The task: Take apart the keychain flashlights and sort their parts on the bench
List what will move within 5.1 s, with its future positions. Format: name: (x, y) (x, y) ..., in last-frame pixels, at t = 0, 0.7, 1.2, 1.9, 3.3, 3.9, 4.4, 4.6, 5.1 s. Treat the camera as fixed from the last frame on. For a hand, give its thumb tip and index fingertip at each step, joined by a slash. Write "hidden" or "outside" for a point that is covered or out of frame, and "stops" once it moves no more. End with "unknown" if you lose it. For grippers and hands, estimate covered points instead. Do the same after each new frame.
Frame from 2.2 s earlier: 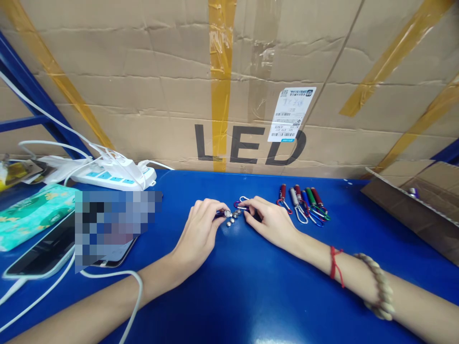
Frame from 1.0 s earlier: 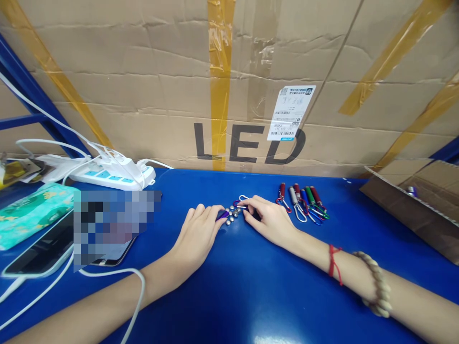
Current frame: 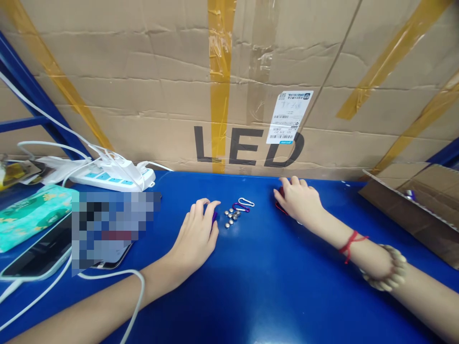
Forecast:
red flashlight body: (280, 193) (252, 188) (227, 224) (216, 233) (218, 246) (216, 234) (221, 234) (224, 236) (212, 222)
red carabiner with end cap: hidden hidden (249, 221) (234, 216) hidden (233, 220) (234, 218) (233, 221) (260, 210)
left hand: (212, 220)/(219, 203) (219, 218)/(220, 200) (227, 222)/(226, 226) (227, 227)/(222, 232) (224, 234)/(215, 250) (225, 229)/(226, 235) (230, 231)/(232, 233) (232, 232)/(232, 233) (221, 218)/(222, 215)
right hand: (275, 189)/(281, 184) (261, 191)/(253, 185) (236, 220)/(225, 212) (238, 215)/(226, 208) (231, 251)/(230, 250) (241, 226)/(229, 216) (241, 222)/(225, 213) (239, 223)/(225, 216) (250, 204)/(241, 201)

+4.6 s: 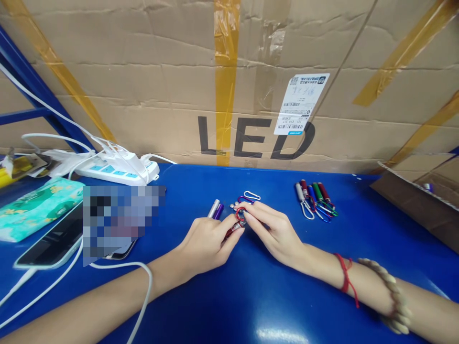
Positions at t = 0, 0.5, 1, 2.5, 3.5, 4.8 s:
red flashlight body: (232, 229) (219, 215) (228, 223) (217, 209) (214, 205) hidden
red carabiner with end cap: (241, 214) (268, 203) hidden (262, 214) (259, 214) hidden
left hand: (239, 226)/(238, 226) (227, 211)/(228, 208) (236, 218)/(235, 219) (218, 212)/(234, 205) (222, 211)/(219, 192) (222, 215)/(231, 206)
right hand: (247, 216)/(231, 210) (256, 197)/(247, 194) (240, 215)/(238, 217) (242, 211)/(239, 212) (242, 213)/(239, 213) (242, 218)/(233, 215)

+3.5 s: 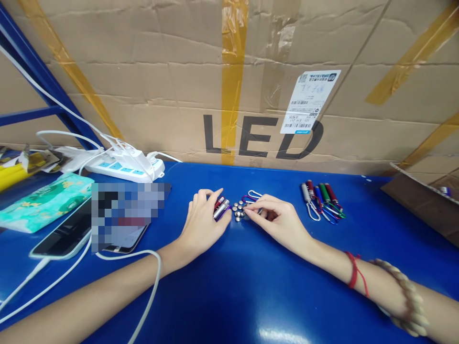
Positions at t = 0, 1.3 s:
left hand: (226, 209)/(224, 190) (226, 213)/(236, 205)

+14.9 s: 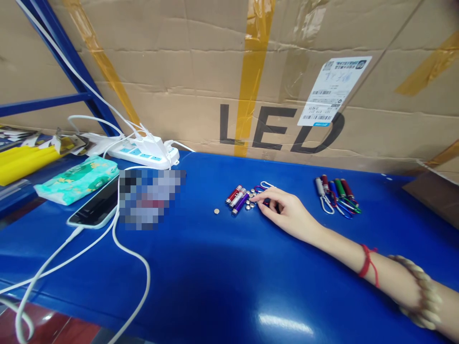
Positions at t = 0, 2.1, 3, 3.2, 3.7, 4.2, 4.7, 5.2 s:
silver keychain flashlight with carabiner: (321, 189) (321, 189) (310, 188) (310, 185) (291, 228) (287, 220) (281, 218) (273, 231)
right hand: (261, 204)/(252, 202) (265, 201)/(254, 197) (319, 196)/(323, 196) (316, 190)/(322, 191) (294, 236)/(289, 230) (299, 231)/(284, 219) (300, 224)/(279, 219) (292, 222)/(278, 214)

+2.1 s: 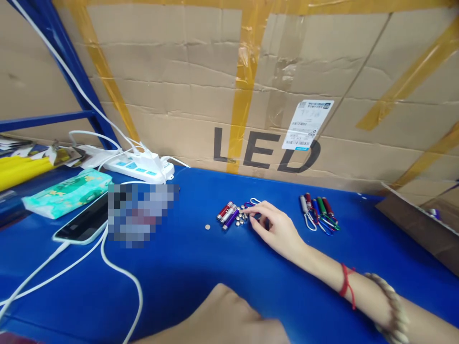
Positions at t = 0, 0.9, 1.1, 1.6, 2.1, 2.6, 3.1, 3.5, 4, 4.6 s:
silver keychain flashlight with carabiner: (304, 206) (295, 206) (294, 203) (275, 244) (271, 236) (266, 234) (259, 246) (266, 236) (265, 238) (266, 241)
left hand: outside (257, 251)/(266, 258) (255, 246)/(261, 241) (270, 245)/(269, 253) (266, 235)/(263, 258) (266, 235)/(259, 264) (267, 245)/(270, 264) (266, 238)/(270, 252) (262, 232)/(261, 251) (265, 237)/(258, 258)
right hand: (254, 218)/(244, 213) (304, 214)/(307, 214) (300, 208)/(305, 209) (278, 252)/(274, 246) (283, 247)/(270, 236) (283, 241)/(266, 235) (277, 239)/(265, 231) (276, 239)/(266, 233) (278, 243)/(269, 239) (274, 249)/(266, 243)

